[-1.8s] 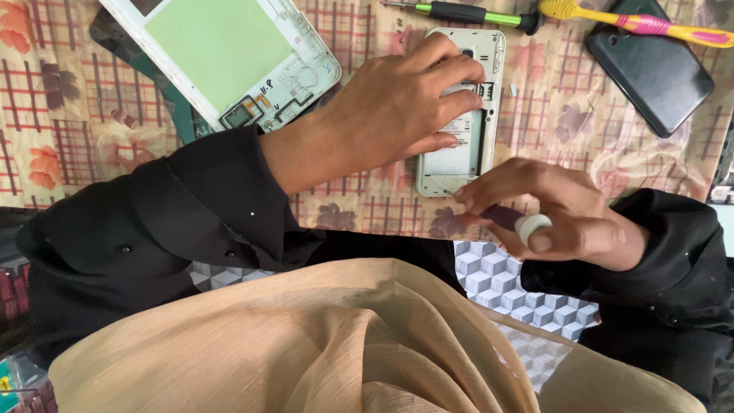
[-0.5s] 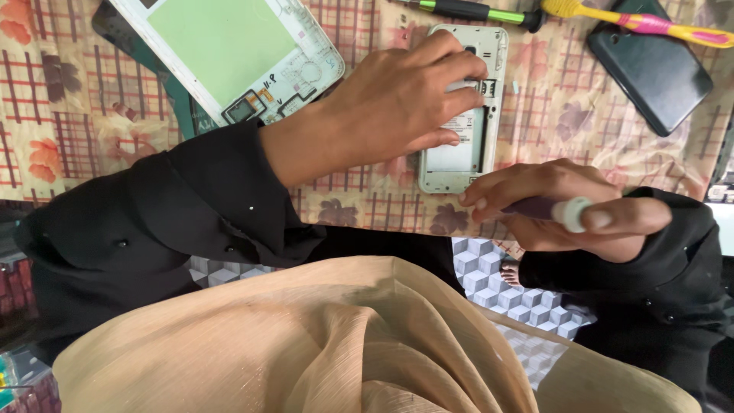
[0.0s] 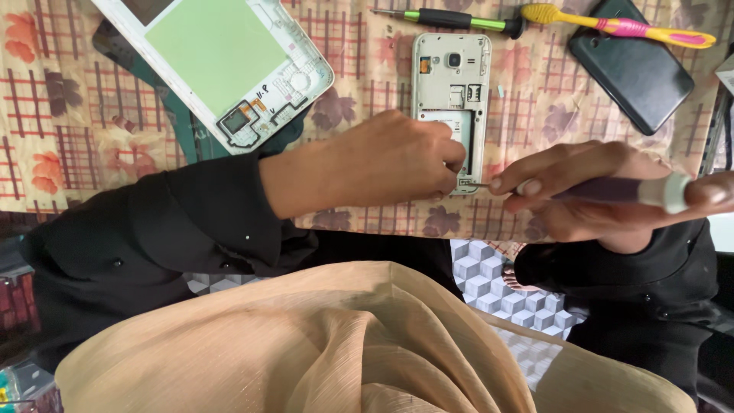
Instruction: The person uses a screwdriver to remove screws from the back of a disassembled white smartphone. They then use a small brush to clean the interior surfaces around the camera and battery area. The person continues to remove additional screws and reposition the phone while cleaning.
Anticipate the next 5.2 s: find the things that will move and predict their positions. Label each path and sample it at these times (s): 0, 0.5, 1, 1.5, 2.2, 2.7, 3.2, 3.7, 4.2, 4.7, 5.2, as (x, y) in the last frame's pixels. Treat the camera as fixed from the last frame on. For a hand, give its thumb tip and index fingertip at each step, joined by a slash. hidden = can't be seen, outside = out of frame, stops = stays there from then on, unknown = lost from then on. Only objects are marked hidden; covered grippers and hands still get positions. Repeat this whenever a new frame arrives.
purple screwdriver with white cap: (602, 190) (694, 134) (641, 74) (592, 48) (571, 41) (548, 52) (554, 61) (577, 63) (570, 62) (567, 66) (564, 66)
disassembled white smartphone: (450, 112) (459, 124) (459, 124) (465, 125) (465, 123) (459, 127) stops
left hand: (437, 184)/(429, 184) (414, 113)/(429, 99) (398, 33)/(380, 20) (436, 96)/(449, 57) (445, 113)/(454, 62) (445, 136)/(463, 56) (448, 131)/(457, 54) (451, 131)/(461, 50) stops
right hand: (679, 193)/(537, 197) (582, 130)/outside (561, 71)/outside (520, 63)/(648, 20) (519, 60)/(634, 6) (499, 81)/(616, 21) (513, 71)/(603, 38) (504, 71)/(626, 38) (504, 73)/(613, 45) (504, 70)/(619, 43) (497, 77)/(606, 49)

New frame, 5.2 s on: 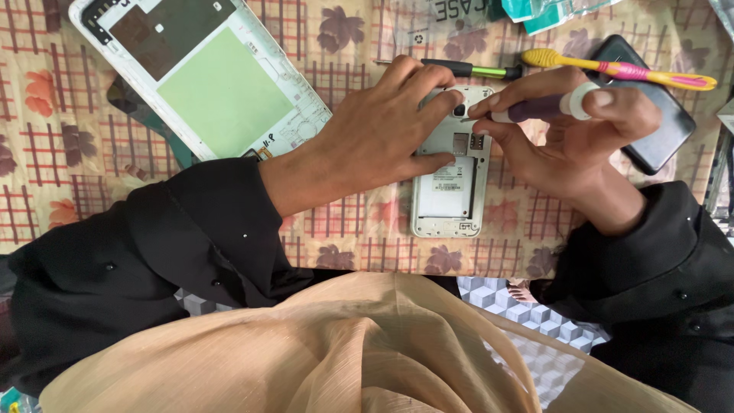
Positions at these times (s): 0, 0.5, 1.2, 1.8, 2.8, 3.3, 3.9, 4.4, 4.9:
purple screwdriver with white cap: (534, 108) (525, 104) (537, 82) (572, 84) (534, 109) (534, 110) (554, 111) (568, 79) (565, 79)
right hand: (481, 117)/(562, 94) (490, 120)/(560, 89) (493, 104)/(576, 65) (521, 89)/(638, 53) (490, 119)/(570, 90) (490, 117)/(569, 92) (516, 103)/(622, 97) (520, 81)/(600, 39) (516, 86)/(598, 48)

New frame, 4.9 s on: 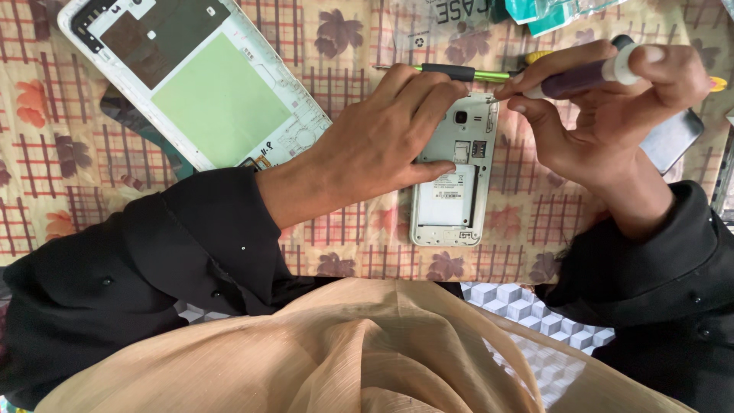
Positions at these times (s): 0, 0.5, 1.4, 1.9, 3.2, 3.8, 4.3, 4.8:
purple screwdriver with white cap: (569, 81) (553, 89) (568, 91) (565, 52) (578, 98) (571, 85) (574, 78) (575, 91)
left hand: (447, 174)/(457, 88) (449, 174)/(458, 89) (445, 174)/(456, 98) (445, 172)/(451, 100) (446, 178)/(452, 106) stops
right hand: (519, 88)/(603, 50) (513, 95)/(604, 55) (535, 94)/(612, 64) (527, 80)/(616, 25) (526, 101)/(621, 81) (526, 98)/(624, 60) (522, 107)/(656, 35) (531, 103)/(618, 67)

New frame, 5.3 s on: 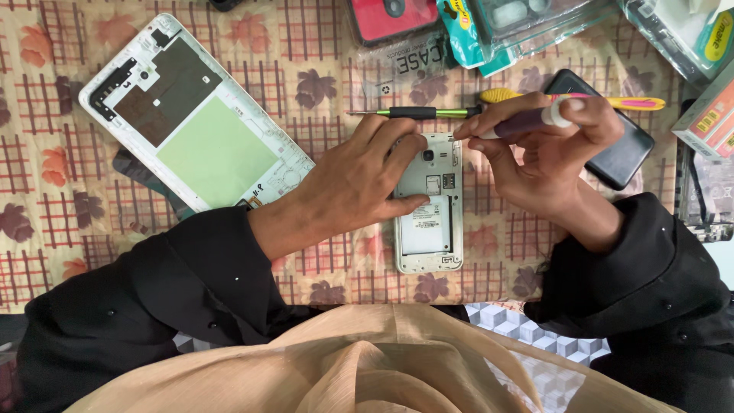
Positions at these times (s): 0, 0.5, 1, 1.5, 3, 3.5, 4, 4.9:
purple screwdriver with white cap: (520, 123) (514, 128) (499, 120) (508, 122) (509, 168) (501, 170) (489, 185) (494, 159)
left hand: (421, 207)/(417, 141) (422, 207)/(417, 140) (420, 205)/(414, 138) (421, 208)/(416, 140) (389, 141)/(382, 120) (408, 187)/(409, 147) (418, 215)/(411, 149) (422, 200)/(413, 144)
right hand: (477, 131)/(541, 105) (476, 135)/(534, 110) (474, 148)/(514, 114) (481, 135)/(543, 92) (484, 165)/(552, 153) (484, 166)/(537, 155) (483, 181)/(494, 185) (483, 157)/(518, 148)

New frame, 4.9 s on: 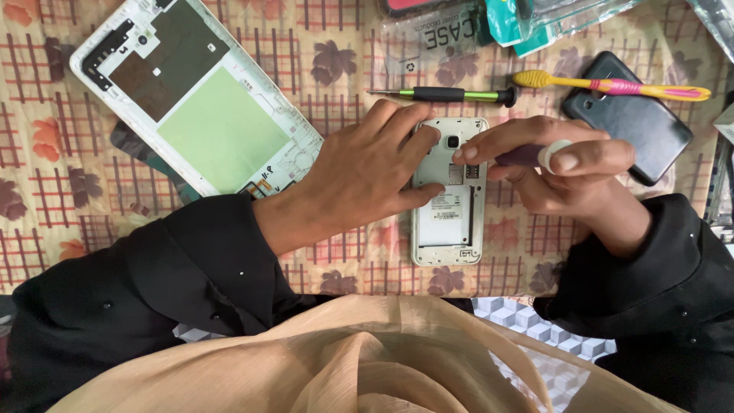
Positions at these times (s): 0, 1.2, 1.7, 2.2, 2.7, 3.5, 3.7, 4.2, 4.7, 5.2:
purple screwdriver with white cap: (521, 156) (526, 163) (524, 156) (515, 137) (513, 136) (514, 140) (515, 148) (519, 147) (510, 140) (519, 144)
right hand: (505, 153)/(552, 146) (506, 161)/(560, 144) (509, 152)/(544, 143) (506, 143)/(541, 124) (487, 149)/(548, 112) (487, 146)/(536, 113) (496, 147)/(533, 130) (496, 148)/(558, 120) (478, 153)/(538, 118) (491, 152)/(547, 118)

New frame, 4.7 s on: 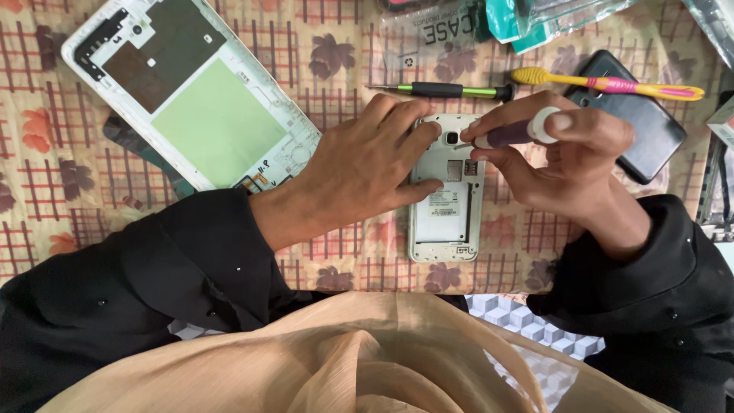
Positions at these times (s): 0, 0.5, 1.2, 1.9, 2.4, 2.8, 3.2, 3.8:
purple screwdriver with white cap: (509, 134) (519, 138) (512, 143) (509, 150) (499, 155) (496, 162) (524, 156) (557, 131)
left hand: (434, 192)/(431, 126) (437, 192)/(432, 126) (437, 192)/(431, 126) (439, 184)/(432, 129) (434, 167)/(432, 129) (432, 166)/(430, 130) (415, 164)/(433, 147) (437, 132)/(425, 133)
right hand: (477, 147)/(538, 111) (490, 146)/(548, 111) (491, 146)/(535, 125) (491, 147)/(532, 124) (480, 157)/(520, 145) (475, 163)/(508, 157) (493, 150)/(551, 135) (521, 121)/(620, 115)

